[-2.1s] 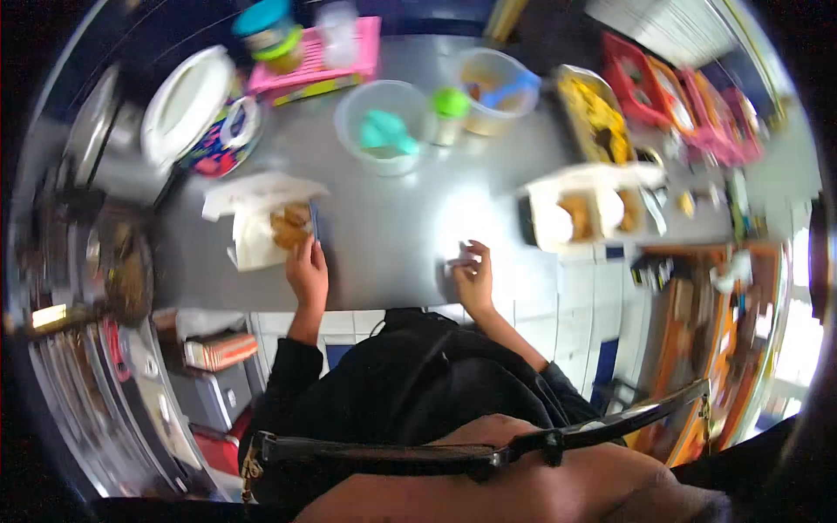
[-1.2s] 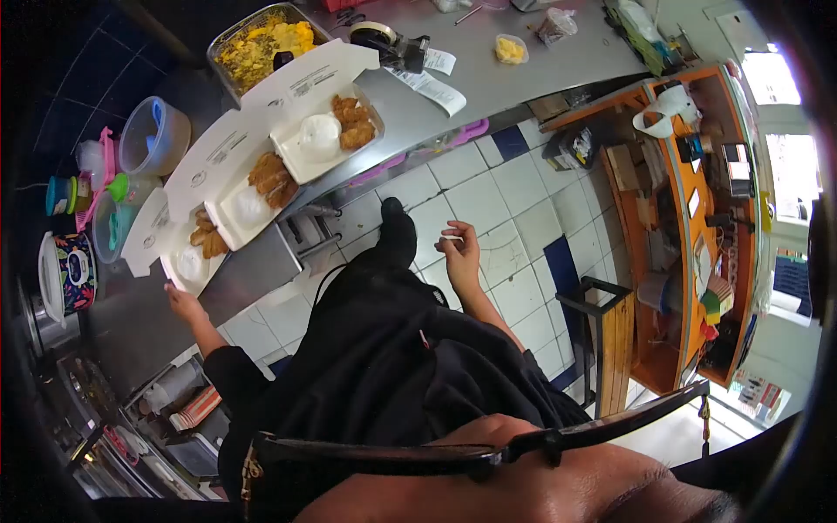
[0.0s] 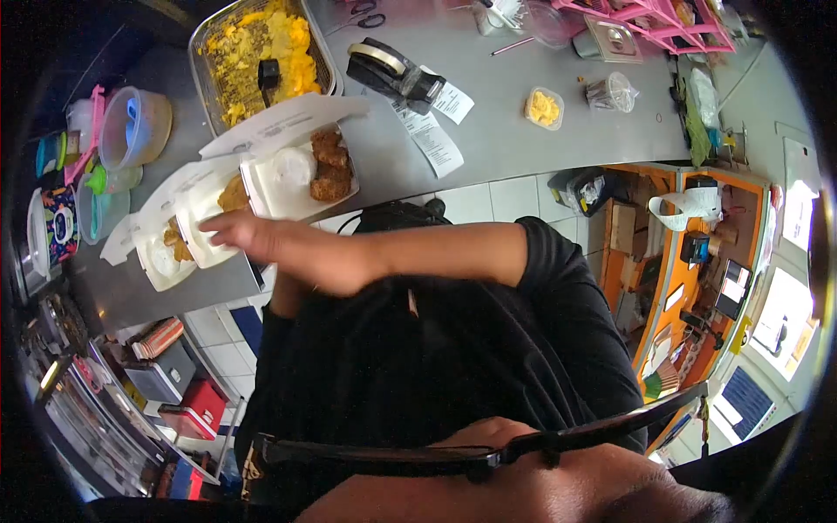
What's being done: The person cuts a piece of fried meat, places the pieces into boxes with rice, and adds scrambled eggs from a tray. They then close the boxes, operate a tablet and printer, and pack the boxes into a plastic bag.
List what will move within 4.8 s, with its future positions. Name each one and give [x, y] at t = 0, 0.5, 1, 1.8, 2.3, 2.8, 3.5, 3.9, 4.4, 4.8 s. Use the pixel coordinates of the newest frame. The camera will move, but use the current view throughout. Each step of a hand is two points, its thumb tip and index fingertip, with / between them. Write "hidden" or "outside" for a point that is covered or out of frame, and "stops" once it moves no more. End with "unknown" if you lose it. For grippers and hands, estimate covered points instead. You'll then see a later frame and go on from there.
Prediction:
reddish-brown sauce packet: hidden hidden hidden hidden hidden hidden [484, 147] [274, 203] [274, 203] [264, 191]
dark brown sauce packet: hidden hidden hidden hidden hidden hidden [348, 215] [185, 219] [199, 209] [199, 209]
right hand: [287, 308]/[213, 246] [227, 264]/[234, 198] [612, 221]/[574, 197] outside outside outside [496, 159]/[494, 154] [250, 101]/[245, 88] outside outside

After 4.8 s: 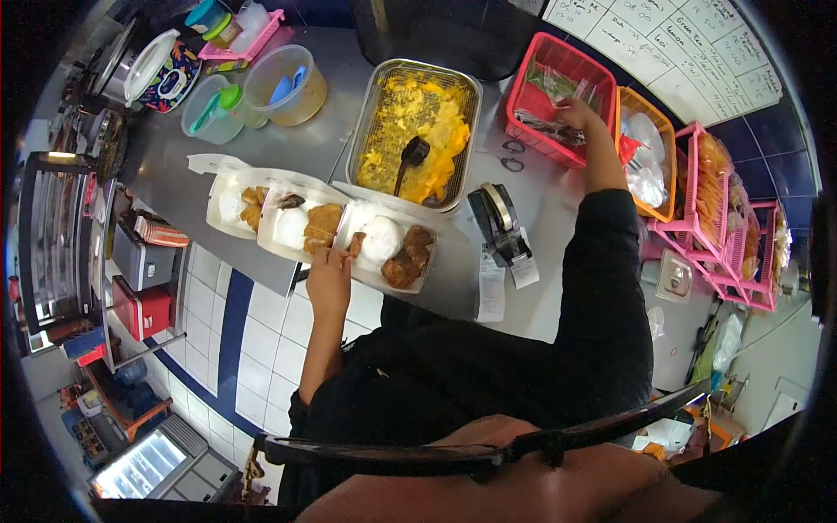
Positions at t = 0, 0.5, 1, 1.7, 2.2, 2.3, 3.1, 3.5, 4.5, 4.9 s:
black serving scoop: [415, 153] [415, 153] [415, 153] [415, 153] [406, 143] [403, 139] [389, 177] [387, 183] [408, 193] [414, 258]
metal tray of scrambled eggs: [415, 133] [415, 133] [415, 133] [415, 133] [415, 133] [415, 133] [394, 134] [404, 136] [387, 157] [387, 157]
reddish-brown sauce packet: [356, 245] [383, 217] [375, 221] [389, 227] stops
clear packet of green vegetables: hidden [543, 84] [535, 120] [361, 266] stops
left hand: [348, 259]/[342, 255] [402, 248]/[391, 225] [355, 247]/[350, 209] [274, 201]/[264, 174] [386, 218]/[380, 217] [378, 214]/[379, 208] [374, 199]/[384, 185] [340, 161]/[322, 138] [364, 221]/[360, 213] [371, 201]/[368, 190]
right hand: [555, 114]/[556, 95] [558, 94]/[564, 82] [496, 137]/[504, 113] [401, 179]/[405, 164] [406, 164]/[409, 151] [419, 155]/[420, 133] [401, 207]/[405, 191] [387, 204]/[400, 199] [423, 218]/[427, 231] [412, 286]/[426, 263]

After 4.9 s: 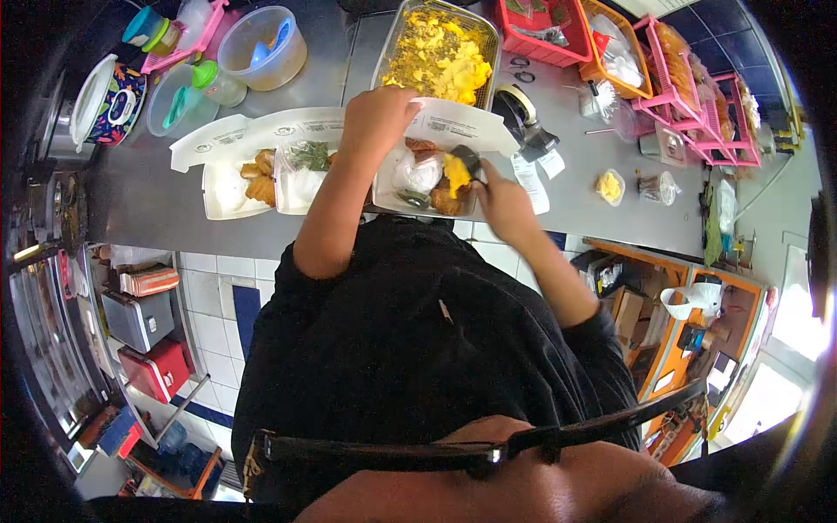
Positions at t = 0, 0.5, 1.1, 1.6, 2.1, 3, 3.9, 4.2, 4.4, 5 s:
takeaway box with rice and golden cutlet: [305, 179] [305, 179] [305, 179] [305, 179] [305, 179] [323, 167] [328, 174] stops
takeaway box with rice and dark cutlet: [426, 177] [426, 180] [440, 185] [443, 181] [433, 178] stops
black serving scoop: [464, 162] [486, 142] [453, 104] [446, 116] [449, 70] [302, 176] [451, 107] stops
metal tray of scrambled eggs: [439, 55] [439, 55] [437, 61] [437, 66] [438, 76] stops
thin pink pen: [599, 131] [599, 131] [599, 131] [599, 131] [599, 131] [599, 131] [599, 131] [583, 141] [586, 150] [563, 207]
left hand: [420, 108]/[409, 101] [428, 111]/[412, 104] [419, 118]/[424, 121] [423, 125]/[425, 126] [372, 132]/[393, 110] [279, 213]/[274, 204] [444, 211]/[444, 199] [542, 226]/[548, 205] [531, 213]/[534, 191] [530, 212]/[524, 172]
right hand: [477, 186]/[482, 161] [512, 162]/[502, 153] [476, 123]/[463, 96] [466, 124]/[458, 107] [471, 79]/[483, 92] [304, 201]/[298, 173] [600, 128]/[605, 125] [586, 130]/[593, 133] [578, 145]/[584, 146] [543, 196]/[551, 196]

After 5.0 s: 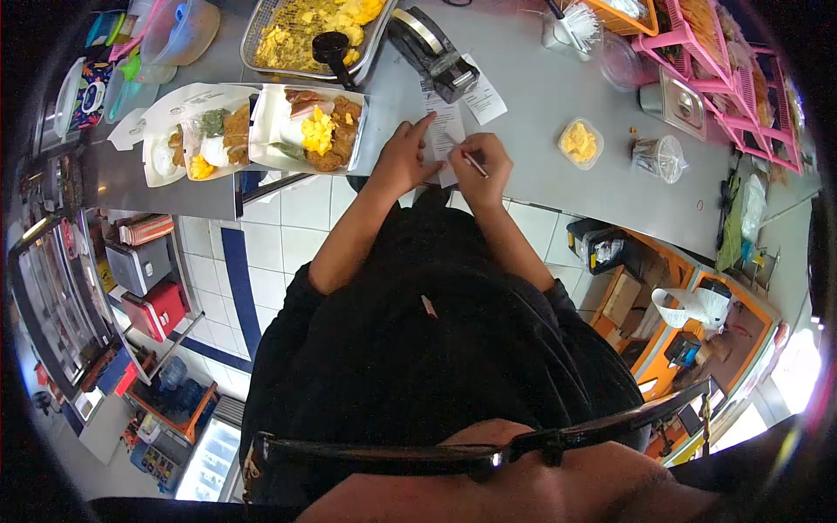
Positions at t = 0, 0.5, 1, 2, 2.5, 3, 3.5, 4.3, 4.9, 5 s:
takeaway box with rice and dark cutlet: [310, 129] [310, 129] [310, 129] [310, 129] [302, 133] [335, 135] [341, 132] [335, 140] [346, 125] [344, 126]
thin pink pen: [475, 163] [471, 182] [468, 200] [522, 175] [510, 86] [489, 4] stops
left hand: [442, 167]/[435, 116] [439, 171]/[434, 116] [441, 176]/[433, 117] [417, 202]/[405, 170] [251, 160]/[253, 146] [297, 152]/[261, 131] [275, 117]/[285, 119] [339, 178]/[337, 124] [356, 166]/[361, 137] [356, 166]/[357, 136]
right hand: [455, 147]/[465, 147] [453, 164]/[463, 167] [454, 176]/[463, 181] [507, 164]/[511, 163] [306, 127]/[281, 94] [351, 163]/[353, 129] [388, 108]/[397, 112] [356, 173]/[345, 116] [479, 82]/[473, 87] [480, 95]/[477, 99]

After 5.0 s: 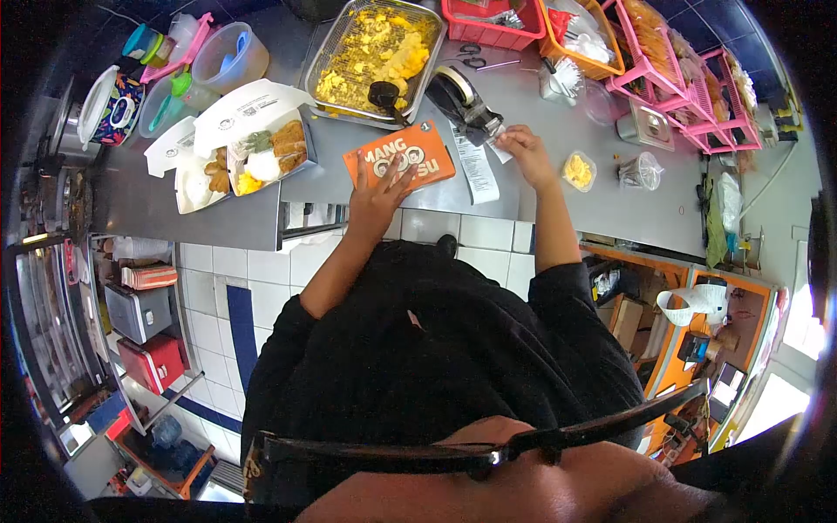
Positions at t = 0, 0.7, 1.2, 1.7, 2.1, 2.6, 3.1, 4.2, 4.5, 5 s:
takeaway box with rice and golden cutlet: [271, 157] [271, 157] [271, 157] [285, 161] [379, 171] [414, 172] [397, 166] [397, 169] [399, 171] [412, 165]
takeaway box with rice and dark cutlet: [400, 158] [401, 160] [390, 164] [510, 217] [612, 204] stops
left hand: [408, 194]/[415, 166] [404, 194]/[407, 169] [367, 191]/[364, 173] [319, 187]/[314, 184] [406, 217]/[404, 208] [386, 114]/[371, 96] [360, 170]/[350, 155] [393, 200]/[409, 157] [400, 203]/[411, 165] [409, 199]/[424, 173]
right hand: [504, 136]/[501, 139] [407, 190]/[419, 201] [410, 184]/[382, 156] [521, 257]/[533, 197] [608, 226]/[625, 190] [430, 134]/[444, 123] [429, 178]/[449, 154] [414, 200]/[414, 150] [423, 198]/[415, 154] [496, 116]/[490, 123]

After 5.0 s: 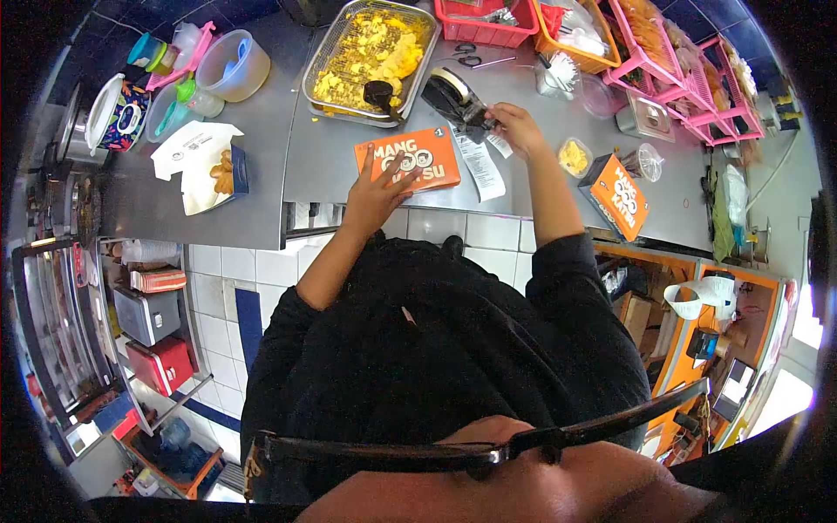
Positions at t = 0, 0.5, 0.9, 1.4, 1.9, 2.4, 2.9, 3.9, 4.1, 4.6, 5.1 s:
takeaway box with rice and fried chicken pieces: [212, 178] [212, 178] [212, 178] [212, 178] [210, 181] [274, 181] [335, 172] [349, 173] [350, 177] [351, 180] [388, 175]
takeaway box with rice and golden cutlet: [408, 161] [403, 162] [399, 164] [369, 182] [425, 172] hidden hidden [610, 179] stops
left hand: [407, 196]/[421, 169] [408, 193]/[414, 170] [401, 180]/[405, 162] [403, 202]/[406, 187] [250, 191]/[233, 184] [319, 196]/[316, 191] [384, 214]/[381, 201] [300, 167]/[304, 165] [291, 152]/[303, 158] [335, 190]/[325, 156] [381, 207]/[382, 157]
right hand: [491, 111]/[486, 119] [480, 152]/[475, 150] [419, 193]/[421, 196] [403, 196]/[379, 161] [448, 183]/[439, 137] [529, 136]/[536, 101] [456, 136]/[456, 75] [381, 147]/[385, 146] [385, 136]/[391, 155] [373, 165]/[378, 137] [405, 204]/[386, 151]

